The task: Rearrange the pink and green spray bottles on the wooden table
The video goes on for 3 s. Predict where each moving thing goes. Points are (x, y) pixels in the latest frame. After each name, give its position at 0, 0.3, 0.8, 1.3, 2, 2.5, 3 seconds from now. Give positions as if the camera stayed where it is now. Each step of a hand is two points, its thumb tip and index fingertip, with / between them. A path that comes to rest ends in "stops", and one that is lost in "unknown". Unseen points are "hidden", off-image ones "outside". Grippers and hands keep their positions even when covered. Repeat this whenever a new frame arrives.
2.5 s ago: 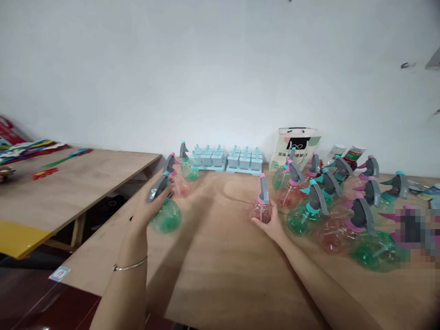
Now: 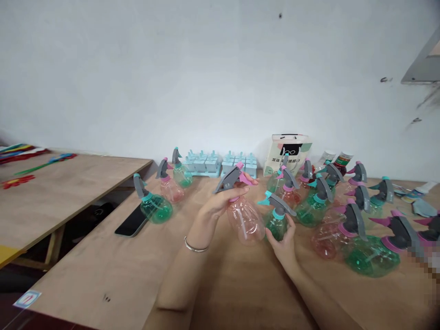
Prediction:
pink spray bottle: (243, 212) (243, 220) (244, 220) (245, 217) (245, 220) (229, 223) (146, 232)
left hand: (252, 187)/(252, 180) (247, 184)/(248, 188) (244, 179)/(242, 188) (237, 180)/(236, 184) (238, 175)/(241, 184) (224, 176)/(225, 190) (155, 210)/(151, 198)

